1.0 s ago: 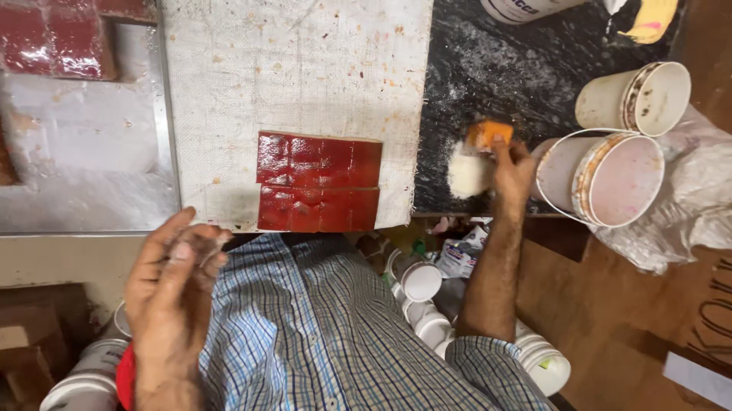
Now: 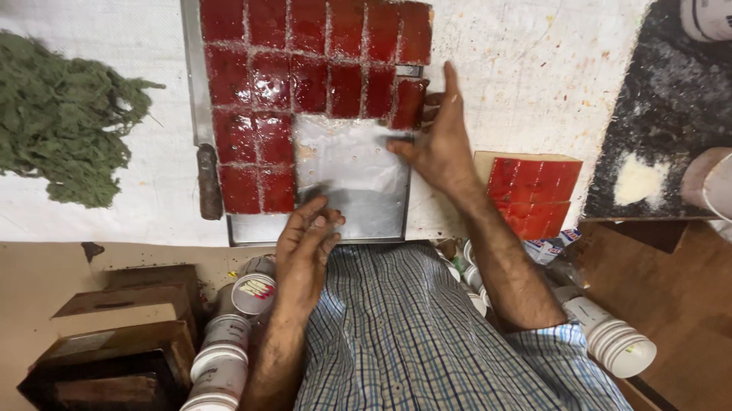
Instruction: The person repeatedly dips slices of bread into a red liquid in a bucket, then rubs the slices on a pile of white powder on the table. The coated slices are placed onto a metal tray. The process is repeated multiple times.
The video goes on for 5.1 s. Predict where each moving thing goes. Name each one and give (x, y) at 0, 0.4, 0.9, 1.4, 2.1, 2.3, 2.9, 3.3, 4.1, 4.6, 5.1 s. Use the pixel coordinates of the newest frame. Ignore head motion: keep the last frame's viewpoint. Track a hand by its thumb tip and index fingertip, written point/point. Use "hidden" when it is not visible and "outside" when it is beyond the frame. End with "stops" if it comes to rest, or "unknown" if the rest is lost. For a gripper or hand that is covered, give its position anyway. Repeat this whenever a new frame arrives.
bread slice with red top: (499, 178) (499, 178) (507, 177) (516, 175) outside outside outside outside outside outside outside
white bucket of red liquid: (711, 183) (711, 183) (711, 183) (711, 183) outside outside outside outside outside outside outside
left hand: (322, 222)/(325, 201) (349, 214)/(352, 195) (377, 228)/(377, 204) (548, 266)/(543, 239) outside outside outside outside outside (698, 229)/(679, 176) (689, 234)/(682, 171)
right hand: (393, 135)/(457, 59) (395, 131)/(450, 72) (485, 188)/(489, 153) (521, 183)/(525, 130) outside outside outside outside outside outside outside

